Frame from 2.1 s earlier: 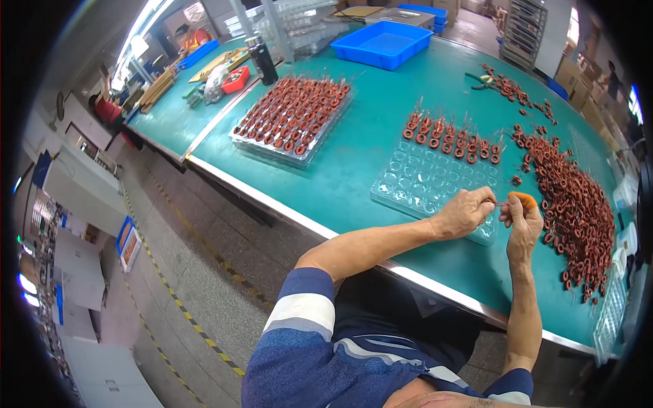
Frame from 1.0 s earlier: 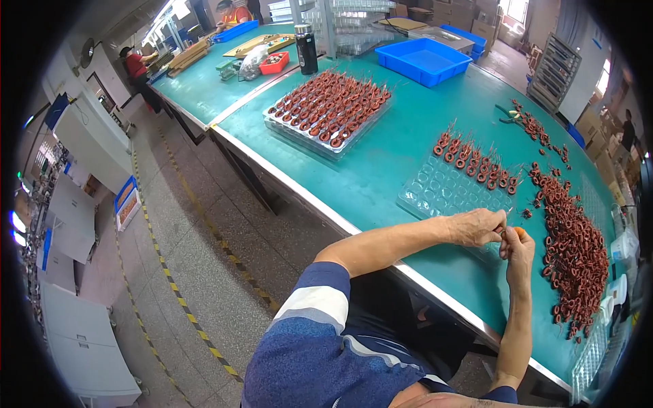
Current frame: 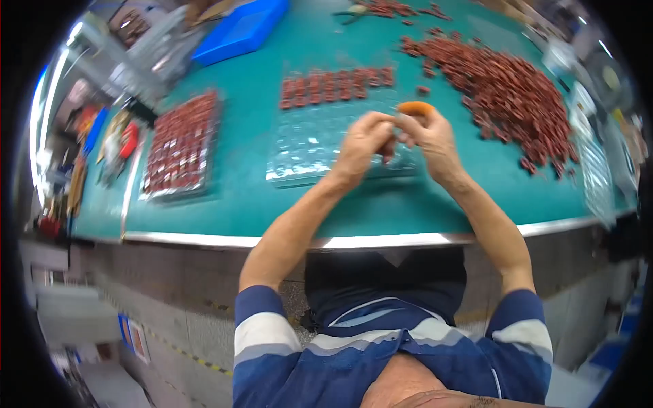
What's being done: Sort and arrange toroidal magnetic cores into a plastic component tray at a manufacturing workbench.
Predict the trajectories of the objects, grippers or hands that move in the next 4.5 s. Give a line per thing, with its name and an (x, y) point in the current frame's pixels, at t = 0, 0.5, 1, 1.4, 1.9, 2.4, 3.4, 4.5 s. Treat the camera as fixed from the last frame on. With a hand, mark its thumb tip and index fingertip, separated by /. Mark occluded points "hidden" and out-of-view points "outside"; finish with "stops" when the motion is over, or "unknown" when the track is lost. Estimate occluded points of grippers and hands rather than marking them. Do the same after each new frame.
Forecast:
red wire-wound toroidal core: (394, 129) (405, 129) (408, 127) (397, 81) (388, 92) stops
red wire-wound toroidal core: (422, 91) (422, 91) (422, 91) (427, 91) (432, 92) (436, 93) (393, 125) (378, 113)
left hand: (388, 122)/(399, 125) (406, 121)/(409, 132) (400, 124)/(405, 125) (413, 137)/(416, 137) (416, 136)/(420, 134) (396, 129)/(399, 118) (404, 129)/(404, 121) (387, 118)/(390, 104)
right hand: (399, 114)/(400, 112) (415, 117)/(413, 110) (416, 116)/(412, 112) (405, 72)/(401, 65) (429, 79)/(411, 64) (432, 97)/(435, 90) (417, 112)/(422, 109) (409, 117)/(401, 120)

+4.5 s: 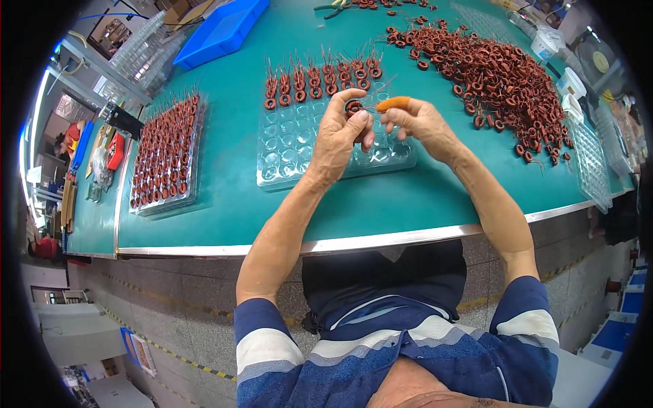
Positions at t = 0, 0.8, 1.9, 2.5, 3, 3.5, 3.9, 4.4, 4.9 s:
red wire-wound toroidal core: (354, 108) (366, 118) (361, 118) (358, 119) (374, 123) (373, 125) (370, 118) stops
left hand: (364, 112)/(366, 97) (375, 118)/(378, 116) (371, 115)/(375, 113) (370, 116)/(366, 113) (378, 128)/(373, 116) (383, 138)/(372, 125) (371, 118)/(376, 111) (365, 118)/(375, 119) (368, 120)/(374, 120)
right hand: (387, 109)/(380, 112) (396, 92)/(389, 93) (400, 100)/(383, 106) (415, 84)/(399, 100) (387, 117)/(385, 130) (383, 122)/(385, 129) (387, 114)/(389, 122) (379, 116)/(382, 122) (381, 115)/(380, 109)

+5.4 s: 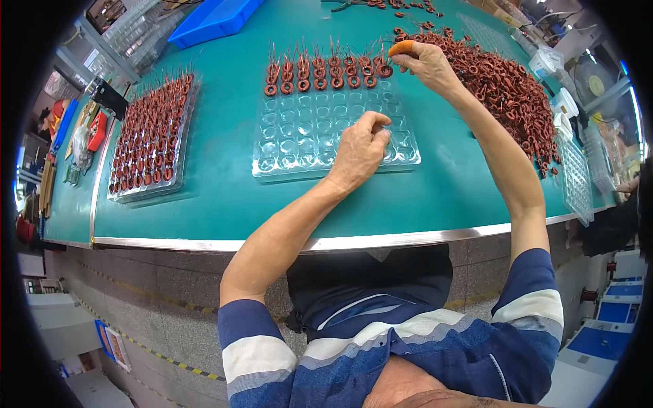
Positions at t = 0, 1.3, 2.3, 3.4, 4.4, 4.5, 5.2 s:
red wire-wound toroidal core: hidden (425, 65) (386, 121) (384, 116) (386, 115) (386, 116) (380, 120)
left hand: (386, 131)/(387, 124) (389, 133)/(392, 130) (379, 109)/(391, 124) (396, 124)/(399, 116) (395, 123)/(395, 109) (395, 124)/(396, 111) (392, 117)/(400, 125)
right hand: (395, 58)/(391, 54) (427, 78)/(426, 69) (401, 123)/(405, 83) (430, 121)/(421, 127) (427, 110)/(408, 123) (428, 109)/(409, 123) (419, 116)/(411, 118)

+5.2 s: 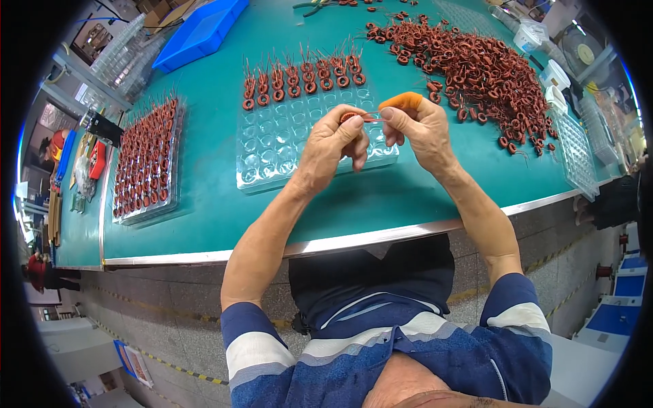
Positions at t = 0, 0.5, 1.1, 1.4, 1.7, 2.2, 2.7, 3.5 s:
red wire-wound toroidal core: (349, 119) (337, 113) (365, 133) (367, 138) (356, 135) (356, 127) (344, 121) (304, 81)
left hand: (359, 115)/(371, 121) (346, 108)/(354, 109) (374, 144)/(369, 129) (366, 153)/(366, 137) (374, 144)/(360, 129) (364, 122)/(370, 120) (357, 118)/(360, 111) (380, 137)/(381, 126)
right hand: (387, 109)/(382, 112) (390, 101)/(384, 114) (381, 115)/(379, 126) (374, 126)/(378, 133) (376, 126)/(379, 132) (377, 119)/(377, 125) (400, 95)/(393, 103) (315, 64)/(311, 64)

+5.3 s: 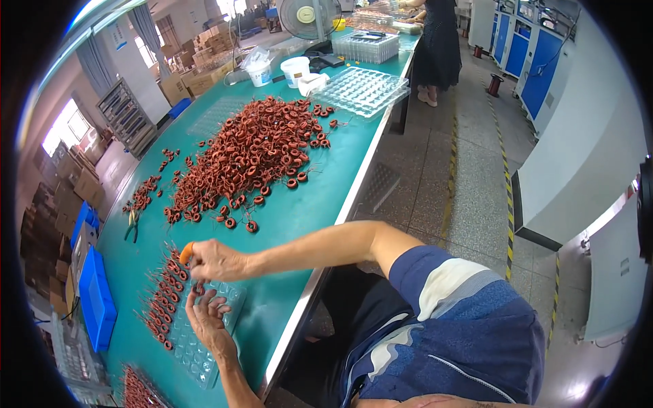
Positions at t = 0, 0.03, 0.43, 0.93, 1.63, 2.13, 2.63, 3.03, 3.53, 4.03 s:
red wire-wound toroidal core: (198, 289) (196, 293) (196, 306) (202, 309) (197, 312) (201, 311) (203, 311) (201, 310) (191, 310) (192, 309)
left hand: (194, 303)/(195, 288) (192, 305)/(193, 289) (191, 308)/(199, 302) (193, 308)/(200, 301) (186, 305)/(196, 302) (190, 306)/(197, 302) (196, 307)/(203, 305) (194, 307)/(200, 302) (183, 310)/(188, 302) (183, 309)/(189, 302)
right hand: (196, 270)/(187, 258) (194, 276)/(186, 264) (190, 293)/(193, 292) (200, 299)/(200, 302) (199, 312)/(207, 306) (197, 303)/(198, 299) (201, 304)/(204, 300) (200, 307)/(208, 301) (192, 298)/(193, 297) (190, 293)/(193, 297)

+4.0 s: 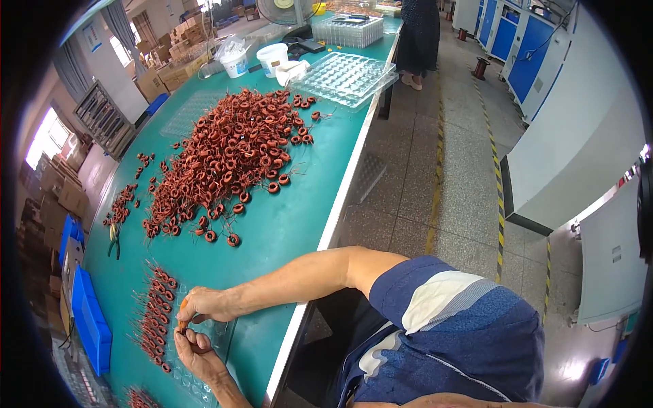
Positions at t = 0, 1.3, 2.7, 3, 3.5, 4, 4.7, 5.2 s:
red wire-wound toroidal core: (183, 333) (177, 336) (187, 328) (184, 333) (196, 326) (198, 324) (187, 323) (186, 332)
left hand: (174, 334)/(179, 325) (181, 334)/(174, 324) (184, 327)/(189, 317) (182, 324)/(185, 321) (205, 323)/(190, 320) (208, 320)/(194, 322) (184, 326)/(190, 316) (182, 328)/(184, 321)
right hand: (178, 317)/(182, 320) (178, 317)/(188, 323) (181, 307)/(186, 306) (183, 311)/(197, 312) (193, 315)/(201, 313) (190, 311)/(199, 308) (187, 319)/(193, 312) (179, 293)/(179, 304)

